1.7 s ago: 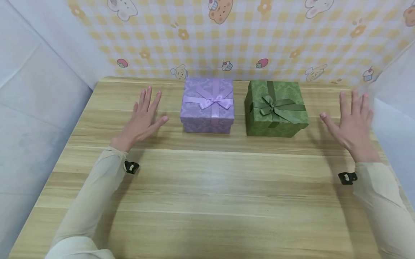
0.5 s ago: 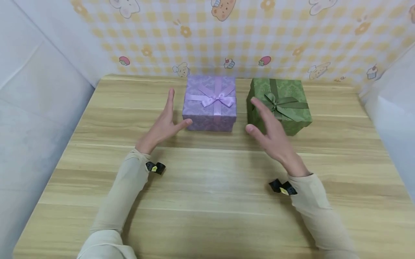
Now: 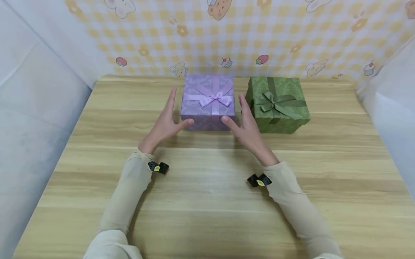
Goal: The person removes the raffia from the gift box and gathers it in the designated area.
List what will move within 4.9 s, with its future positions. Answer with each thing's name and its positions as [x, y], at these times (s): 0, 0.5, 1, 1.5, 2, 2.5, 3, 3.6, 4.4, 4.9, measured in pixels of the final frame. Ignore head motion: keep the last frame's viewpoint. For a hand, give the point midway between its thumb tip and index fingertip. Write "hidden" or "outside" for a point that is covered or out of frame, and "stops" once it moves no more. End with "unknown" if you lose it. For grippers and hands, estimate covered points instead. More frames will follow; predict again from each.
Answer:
purple gift box lid with ribbon bow: [208, 97] [208, 98] [208, 98] [208, 97] [207, 96] [207, 92] [204, 86] [191, 85] [171, 94] [157, 96]
left hand: [182, 102] [186, 102] [189, 103] [189, 101] [189, 100] [190, 96] [183, 91] [169, 92] [150, 104] [135, 106]
right hand: [230, 103] [223, 105] [221, 105] [222, 104] [221, 103] [222, 99] [219, 94] [208, 92] [191, 107] [180, 108]

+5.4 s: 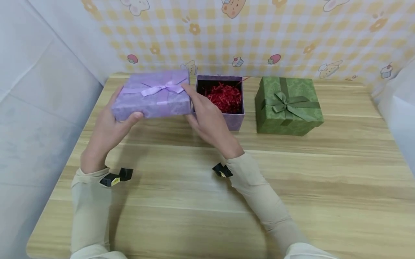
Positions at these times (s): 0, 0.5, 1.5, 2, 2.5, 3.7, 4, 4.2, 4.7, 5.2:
purple gift box lid with ribbon bow: [153, 94] [151, 93] [173, 106] [180, 106] [178, 101] [160, 91] [154, 91] [150, 92] [142, 93] [145, 97]
left hand: [131, 96] [130, 92] [146, 117] [155, 118] [154, 115] [137, 106] [130, 106] [126, 106] [121, 105] [124, 106]
right hand: [180, 97] [179, 102] [200, 103] [214, 102] [213, 90] [179, 104] [173, 104] [169, 105] [160, 103] [161, 105]

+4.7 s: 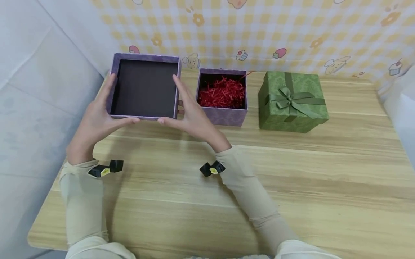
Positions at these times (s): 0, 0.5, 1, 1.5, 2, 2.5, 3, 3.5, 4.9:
purple gift box lid with ribbon bow: [144, 86] [147, 90] [151, 95] [152, 97] [154, 100] [156, 102] [158, 103] stops
left hand: [122, 97] [125, 99] [131, 101] [134, 104] [136, 106] [139, 106] stops
right hand: [162, 96] [163, 99] [164, 102] [166, 106] [167, 108] [169, 110] stops

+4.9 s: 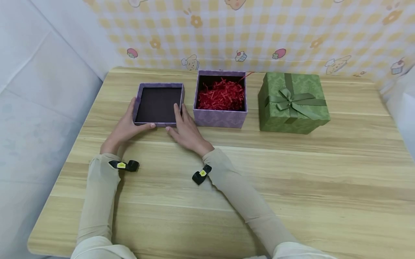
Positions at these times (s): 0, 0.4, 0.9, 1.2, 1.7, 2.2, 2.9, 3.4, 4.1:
left hand: [140, 110] [138, 109] [135, 100] [139, 97] [154, 94] [188, 93] [224, 92] [233, 91] [231, 92]
right hand: [168, 115] [164, 119] [223, 93] [235, 93] [241, 94] [239, 97] [239, 98] [239, 97] [250, 72]

